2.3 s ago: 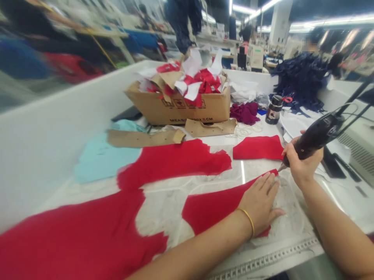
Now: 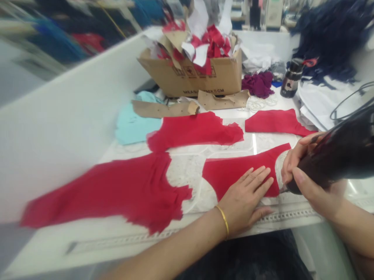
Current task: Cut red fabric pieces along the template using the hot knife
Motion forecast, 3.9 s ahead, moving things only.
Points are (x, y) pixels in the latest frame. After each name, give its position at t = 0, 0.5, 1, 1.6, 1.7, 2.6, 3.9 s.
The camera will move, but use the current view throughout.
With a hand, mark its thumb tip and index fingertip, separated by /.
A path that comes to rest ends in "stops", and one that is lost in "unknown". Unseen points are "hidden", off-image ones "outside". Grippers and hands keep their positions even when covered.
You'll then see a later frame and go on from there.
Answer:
black hot knife: hidden hidden (331, 152) (266, 181) (257, 179) (208, 201) (278, 191)
red fabric piece: (243, 173) (243, 172) (250, 170) (235, 179) (233, 179) (231, 177) (239, 179)
left hand: (274, 211)/(274, 179) (277, 211)/(275, 178) (245, 192)/(261, 174) (202, 200)/(228, 185) (203, 201)/(228, 188) (200, 202)/(222, 187) (198, 200)/(221, 184)

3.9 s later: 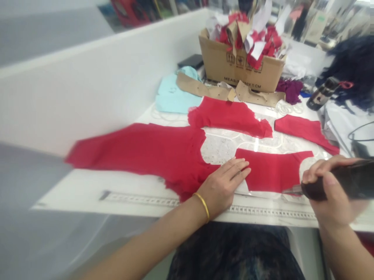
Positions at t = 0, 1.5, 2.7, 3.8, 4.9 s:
black hot knife: (348, 180) (289, 103) (285, 127) (307, 140) (316, 118)
red fabric piece: (270, 170) (263, 174) (260, 176) (262, 175) (266, 173)
left hand: (229, 180)/(252, 171) (229, 191)/(248, 178) (237, 194)/(249, 185) (236, 198)/(250, 190) (243, 196)/(249, 182)
right hand: (320, 171)/(337, 164) (251, 111)/(267, 103) (248, 131)/(262, 118) (271, 138)/(287, 124) (282, 120)/(293, 118)

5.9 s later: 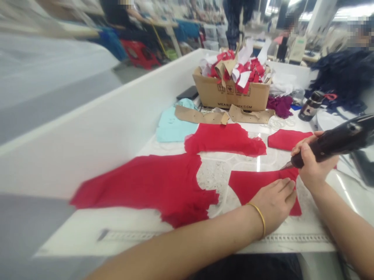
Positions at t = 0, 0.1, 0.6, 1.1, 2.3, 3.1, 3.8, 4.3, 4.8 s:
black hot knife: (334, 141) (337, 141) (342, 145) (352, 145) (353, 138) (342, 137) hidden hidden (351, 153)
red fabric piece: (260, 185) (259, 185) (258, 187) (259, 186) (277, 191) (267, 200) (208, 189) (152, 187) (164, 181)
left hand: (290, 199)/(294, 191) (290, 198)/(295, 190) (285, 200)/(294, 192) (284, 202)/(295, 192) (271, 178)/(274, 178) (240, 194)/(234, 198) (162, 184)/(172, 181) (83, 194)/(107, 196) (96, 201)/(125, 183)
right hand: (301, 143)/(315, 136) (304, 142)/(319, 135) (307, 143)/(318, 137) (318, 140)/(331, 135) (326, 136)/(342, 133) (297, 169)/(301, 166) (255, 166)/(260, 164) (193, 220)/(180, 219) (271, 173)/(264, 167)

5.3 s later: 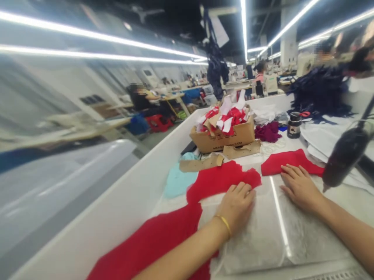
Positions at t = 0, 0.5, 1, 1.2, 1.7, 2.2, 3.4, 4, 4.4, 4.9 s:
red fabric piece: (286, 162) (287, 163) (289, 166) (287, 172) (276, 215) (267, 216) (261, 217) (270, 225) (268, 221) (265, 227)
left hand: (249, 198)/(253, 196) (263, 172)/(263, 177) (270, 181)/(267, 188) (281, 205)/(277, 212) (225, 247)/(232, 242) outside/(319, 248) (295, 235)/(292, 238) (262, 197)/(262, 195) (248, 199)/(252, 205) (235, 237)/(239, 242)
right hand: (281, 184)/(279, 175) (278, 186)/(279, 179) (289, 175)/(287, 177) (291, 174)/(288, 176) (287, 180)/(284, 182) (287, 180)/(285, 182) (265, 184)/(260, 185) (272, 200)/(272, 206) (304, 216)/(304, 222) (312, 227)/(306, 228)

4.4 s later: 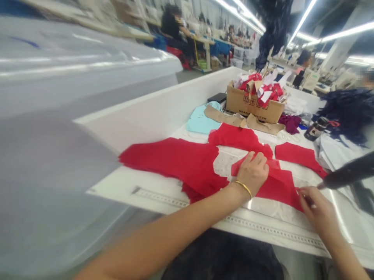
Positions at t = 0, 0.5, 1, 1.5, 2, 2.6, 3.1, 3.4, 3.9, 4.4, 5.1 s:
black hot knife: (351, 172) (351, 172) (351, 172) (351, 172) (351, 172) (334, 154) outside outside outside (359, 172) (333, 150)
red fabric piece: (276, 184) (274, 185) (275, 184) (275, 184) (276, 185) (270, 184) (267, 183) (267, 182) (268, 182) (270, 181) (265, 180)
left hand: (262, 164)/(261, 170) (247, 182)/(245, 188) (252, 178)/(248, 185) (254, 179)/(253, 185) (250, 180)/(255, 183) (306, 253)/(313, 226) (313, 265)/(316, 225) (316, 265)/(317, 224) (316, 264)/(316, 223) (302, 245)/(304, 210) (289, 219)/(288, 190)
right hand: (304, 193)/(301, 198) (306, 203)/(299, 203) (314, 205)/(308, 205) (318, 210)/(312, 209) (324, 213)/(315, 210) (319, 165)/(341, 153) (347, 181)/(358, 181) (346, 185)/(356, 184) (346, 184)/(355, 182) unknown

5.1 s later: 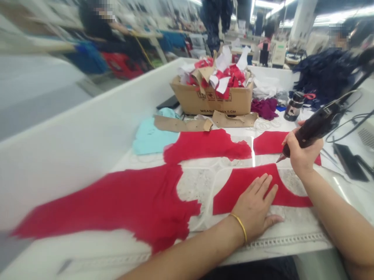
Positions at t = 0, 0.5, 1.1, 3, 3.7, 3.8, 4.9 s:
black hot knife: (314, 128) (314, 130) (303, 148) (256, 182) (268, 132) (268, 131) (264, 150)
red fabric piece: (248, 183) (247, 183) (253, 183) (244, 183) (247, 181) (246, 181) (239, 188)
left hand: (282, 219)/(276, 186) (284, 221)/(276, 187) (282, 241)/(270, 194) (283, 222)/(272, 196) (275, 229)/(260, 190) stops
right hand: (288, 132)/(298, 125) (285, 134)/(295, 128) (280, 139)/(294, 132) (196, 193)/(209, 179) (228, 140)/(238, 132) (228, 140)/(238, 134) (215, 161)/(224, 152)

